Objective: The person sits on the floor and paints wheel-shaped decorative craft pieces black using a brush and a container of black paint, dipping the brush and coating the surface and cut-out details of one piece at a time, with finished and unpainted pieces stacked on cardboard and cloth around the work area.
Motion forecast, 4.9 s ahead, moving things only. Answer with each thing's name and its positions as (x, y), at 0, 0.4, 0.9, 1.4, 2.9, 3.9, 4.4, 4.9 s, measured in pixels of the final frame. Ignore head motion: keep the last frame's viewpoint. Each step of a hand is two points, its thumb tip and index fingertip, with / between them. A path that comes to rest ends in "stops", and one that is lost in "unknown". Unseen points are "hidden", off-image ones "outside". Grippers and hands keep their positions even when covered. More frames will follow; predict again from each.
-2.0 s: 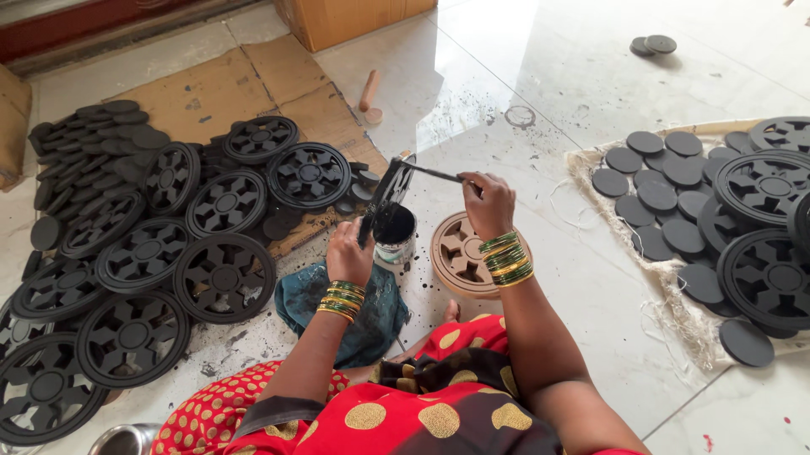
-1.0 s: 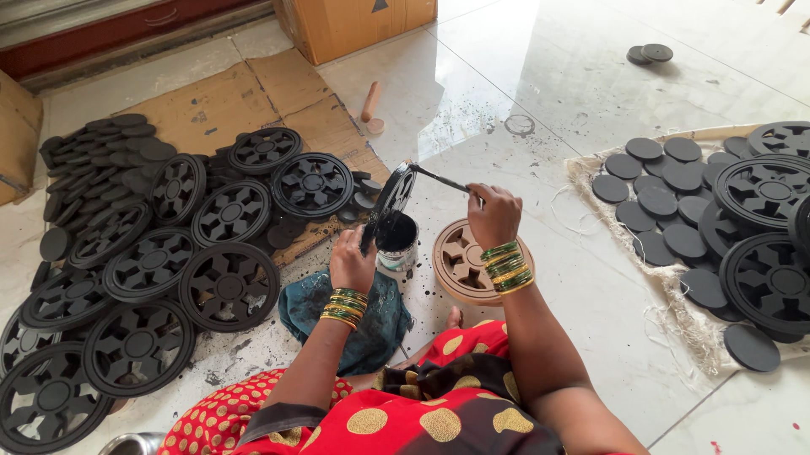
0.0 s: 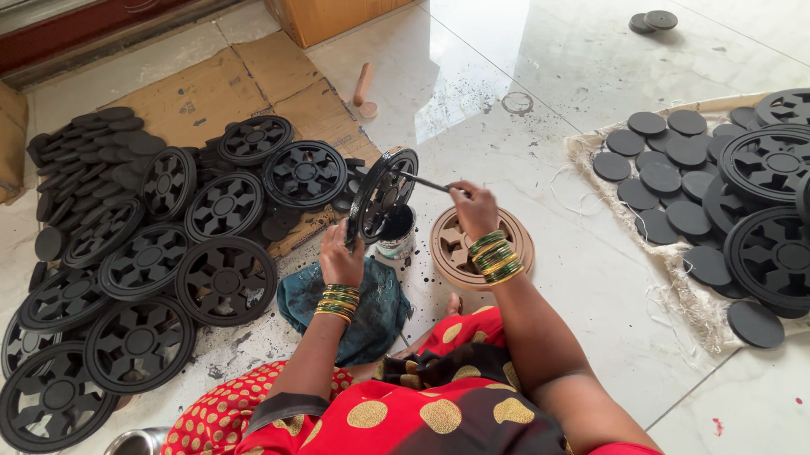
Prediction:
thin paintbrush: (430, 183) (436, 178) (440, 181) (423, 186) (443, 165) (446, 169) (443, 171) (445, 177)
left hand: (358, 236)/(344, 219) (356, 234)/(342, 216) (355, 233)/(341, 215) (360, 237)/(348, 220) (369, 223)/(360, 206) (364, 223)/(354, 206) stops
right hand: (452, 188)/(448, 187) (458, 187)/(455, 182) (460, 188)/(459, 183) (444, 193)/(439, 191) (468, 177)/(461, 166) (472, 178)/(470, 173) (470, 181)/(468, 176) (475, 184)/(473, 180)

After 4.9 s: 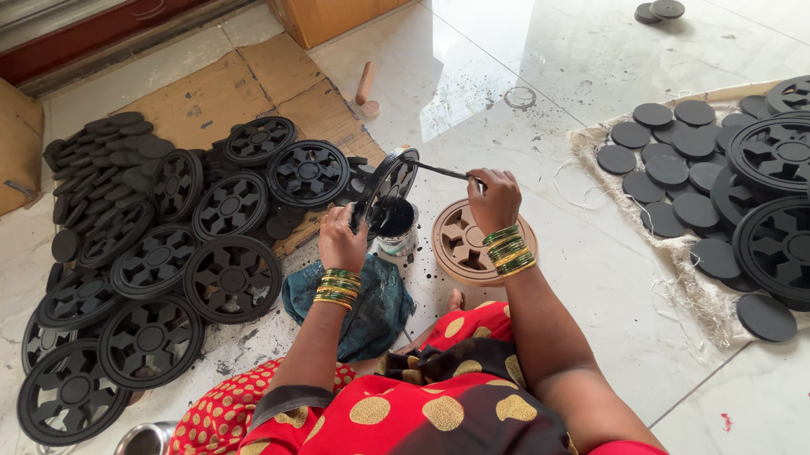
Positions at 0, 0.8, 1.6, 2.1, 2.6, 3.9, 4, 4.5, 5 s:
thin paintbrush: (443, 172) (422, 189) (413, 214) (404, 213) (404, 225) (404, 231) (409, 218) (407, 200) (425, 182)
right hand: (473, 179)/(471, 174) (444, 200)/(436, 190) (439, 209)/(437, 208) (423, 212)/(422, 213) (426, 219)/(426, 221) (425, 233)/(424, 236) (430, 220)/(429, 223) (435, 209)/(440, 214) (451, 194)/(450, 192)

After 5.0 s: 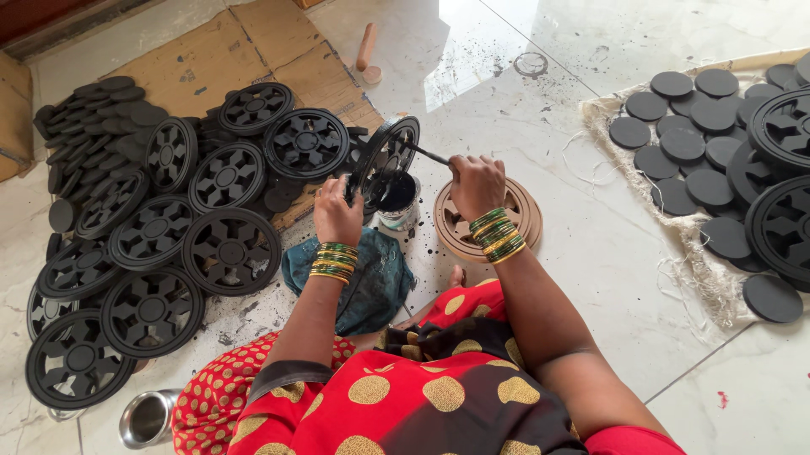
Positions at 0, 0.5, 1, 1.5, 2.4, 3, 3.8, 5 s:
thin paintbrush: (428, 154) (430, 145) (427, 154) (424, 156) (430, 149) (444, 141) (442, 119) (429, 149)
right hand: (455, 166)/(453, 165) (448, 157)/(441, 150) (440, 165)/(430, 155) (445, 167)/(436, 158) (449, 162)/(446, 155) (472, 148)/(473, 145) (467, 125)/(465, 126) (449, 154)/(444, 154)

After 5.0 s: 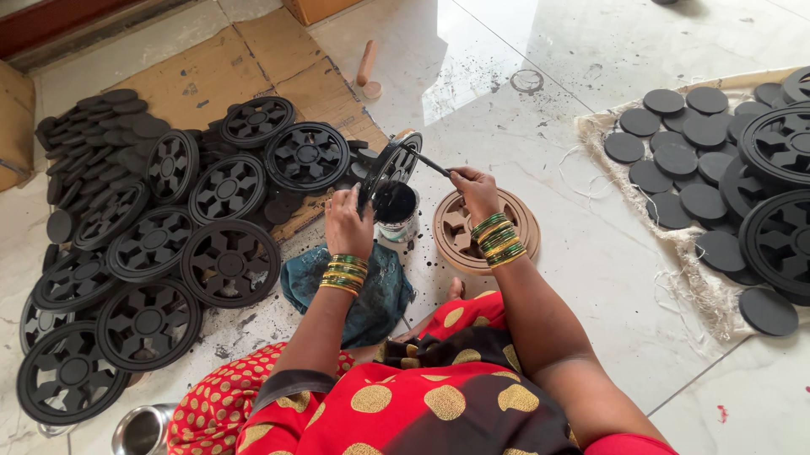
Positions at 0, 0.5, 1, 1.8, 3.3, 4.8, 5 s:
thin paintbrush: (429, 163) (436, 153) (450, 152) (412, 200) (418, 226) (445, 147) (431, 151)
right hand: (449, 169)/(443, 168) (457, 165)/(457, 160) (472, 159)/(472, 162) (410, 194)/(412, 192) (425, 228)/(427, 221) (471, 157)/(468, 147) (464, 161)/(458, 152)

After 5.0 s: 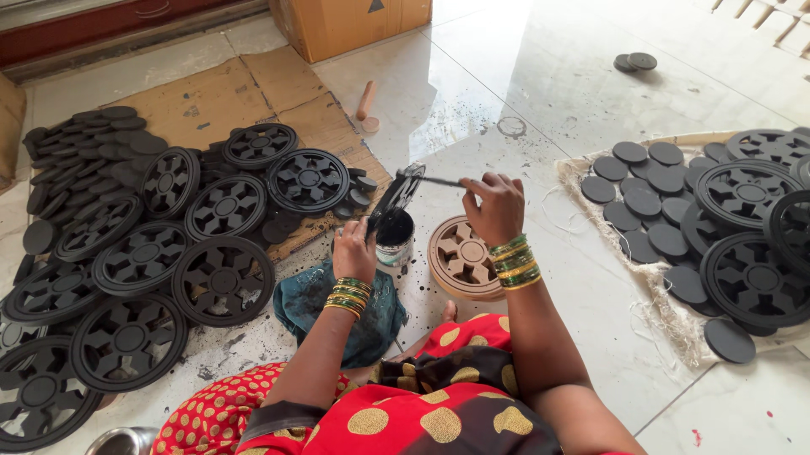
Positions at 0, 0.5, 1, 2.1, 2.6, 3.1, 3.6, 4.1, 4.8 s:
thin paintbrush: (439, 181) (448, 183) (449, 198) (457, 183) (445, 207) (413, 223) (406, 225) (412, 228) (395, 246)
right hand: (469, 191)/(464, 183) (474, 200)/(470, 189) (473, 207)/(471, 200) (482, 201)/(481, 192) (469, 221)/(470, 211) (426, 246)/(422, 229) (420, 249)/(414, 234) (429, 246)/(423, 232) (412, 263)/(407, 252)

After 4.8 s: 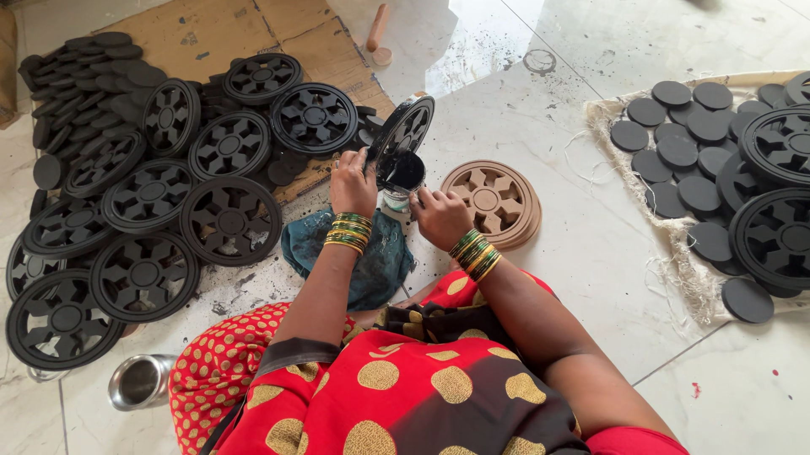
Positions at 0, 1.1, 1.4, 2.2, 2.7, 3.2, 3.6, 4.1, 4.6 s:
thin paintbrush: (401, 188) (425, 162) (430, 170) (437, 170) (452, 109) (455, 108) (463, 126) (449, 138) (462, 135)
left hand: (373, 165)/(364, 147) (371, 166)/(364, 148) (372, 166)/(364, 146) (374, 166)/(365, 147) (376, 169)/(366, 150) (374, 171)/(365, 153) (373, 170)/(363, 151) (378, 186)/(365, 166) (383, 175)/(373, 156)
right hand: (419, 206)/(414, 194) (445, 182)/(446, 176) (443, 182)/(441, 175) (452, 176)/(450, 172) (480, 124)/(473, 112) (478, 131)/(473, 118) (484, 142)/(484, 133) (465, 148)/(459, 142) (489, 149)/(487, 139)

